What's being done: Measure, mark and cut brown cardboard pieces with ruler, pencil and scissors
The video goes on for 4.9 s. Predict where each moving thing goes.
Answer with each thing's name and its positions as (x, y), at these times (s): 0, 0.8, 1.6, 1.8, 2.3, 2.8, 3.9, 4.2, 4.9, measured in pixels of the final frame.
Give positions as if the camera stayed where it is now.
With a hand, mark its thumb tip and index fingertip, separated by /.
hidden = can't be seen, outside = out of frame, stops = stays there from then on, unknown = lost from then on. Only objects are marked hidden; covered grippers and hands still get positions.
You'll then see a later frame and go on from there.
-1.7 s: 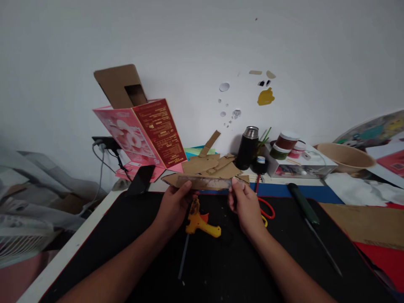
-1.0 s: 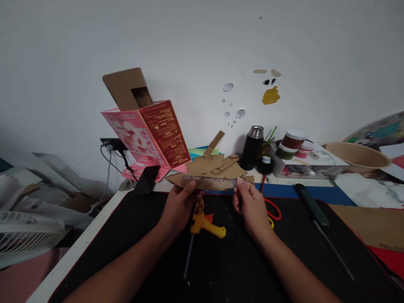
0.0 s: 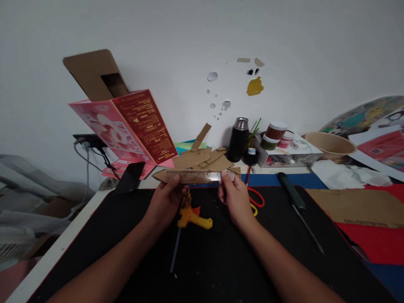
pointed boat-shaped cardboard piece: (191, 177) (191, 177) (191, 177) (190, 177) (190, 177) (190, 176) (184, 171) (183, 170) (184, 173)
left hand: (183, 176)/(178, 174) (183, 176)/(178, 174) (184, 176)/(179, 174) (183, 176)/(179, 175) (183, 177)/(178, 175) (182, 176)/(178, 175) (185, 179)/(182, 172) (174, 173)/(178, 169) (178, 176)/(180, 172)
right hand: (221, 168)/(221, 184) (222, 168)/(223, 184) (222, 168)/(223, 184) (223, 168)/(223, 184) (222, 168)/(222, 184) (222, 168)/(222, 184) (220, 170)/(219, 185) (217, 172)/(216, 186) (215, 173)/(214, 187)

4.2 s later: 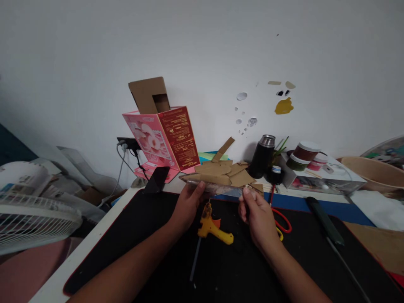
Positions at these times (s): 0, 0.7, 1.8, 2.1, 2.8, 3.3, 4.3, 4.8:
left hand: (204, 181)/(204, 178) (206, 185)/(206, 181) (212, 190)/(209, 183) (214, 190)/(210, 183) stops

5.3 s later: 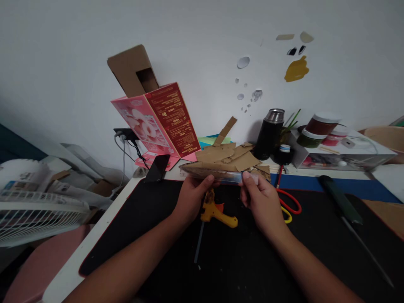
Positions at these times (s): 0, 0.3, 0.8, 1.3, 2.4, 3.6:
pointed boat-shaped cardboard piece: (210, 169) (210, 169) (210, 169) (210, 169) (197, 189) (144, 177)
clear plastic ruler: (216, 176) (216, 175) (216, 175) (217, 174) (226, 181) (224, 180)
left hand: (215, 175)/(212, 169) (215, 175)/(211, 170) (215, 175)/(211, 169) (211, 173)/(208, 169) (171, 152)/(194, 163) (150, 182)/(146, 179)
right hand: (242, 170)/(241, 186) (242, 170)/(241, 186) (242, 170)/(240, 186) (246, 168)/(243, 184) (239, 174)/(242, 190) (236, 178)/(236, 186)

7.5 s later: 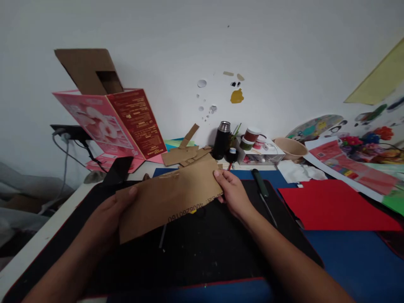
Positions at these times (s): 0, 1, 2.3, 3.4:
pointed boat-shaped cardboard piece: (146, 178) (146, 178) (146, 178) (145, 210)
rectangular brown cardboard sheet: (170, 197) (199, 156) (190, 164) (188, 168)
yellow hot glue gun: (193, 211) (190, 206) (104, 204) (84, 230)
right hand: (213, 170)/(215, 181) (228, 161)/(226, 169) (220, 165)/(221, 173) (218, 166)/(219, 173)

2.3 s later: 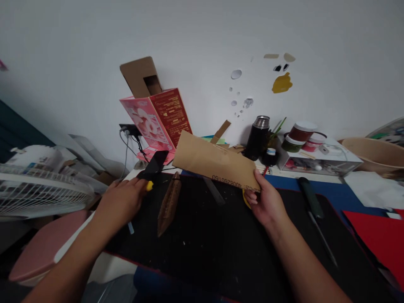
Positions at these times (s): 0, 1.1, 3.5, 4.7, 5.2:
pointed boat-shaped cardboard piece: (169, 205) (171, 201) hidden (191, 160) (191, 160)
rectangular brown cardboard sheet: (215, 162) (213, 165) (212, 169) (203, 181) (216, 188)
yellow hot glue gun: (141, 187) (126, 206) stops
left hand: (142, 189)/(146, 186) (169, 229)/(169, 225) unknown
right hand: (251, 167)/(251, 177) (249, 168)/(249, 176) (250, 168)/(248, 178) (256, 166)/(234, 176) (239, 173)/(239, 186)

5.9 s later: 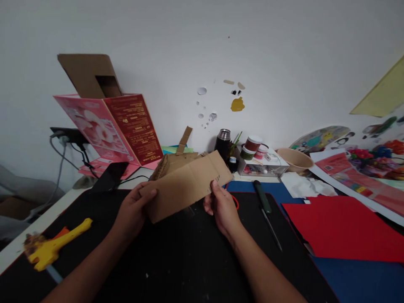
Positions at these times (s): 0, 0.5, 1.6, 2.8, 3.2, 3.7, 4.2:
clear plastic ruler: hidden hidden hidden (197, 198) (182, 190) (183, 186) (180, 189)
rectangular brown cardboard sheet: (187, 186) (176, 190) (158, 170) (196, 227) stops
left hand: (160, 190)/(155, 185) (152, 184)/(149, 180) (130, 178)/(126, 171) (169, 212)/(165, 222) (178, 233)/(177, 233) (176, 214)/(174, 215) (177, 209)/(173, 216)
right hand: (214, 179)/(209, 196) (212, 179)/(210, 190) (178, 210)/(184, 209) (194, 213)/(202, 231) (169, 212)/(177, 223) (225, 187)/(225, 192) (223, 181)/(229, 187)

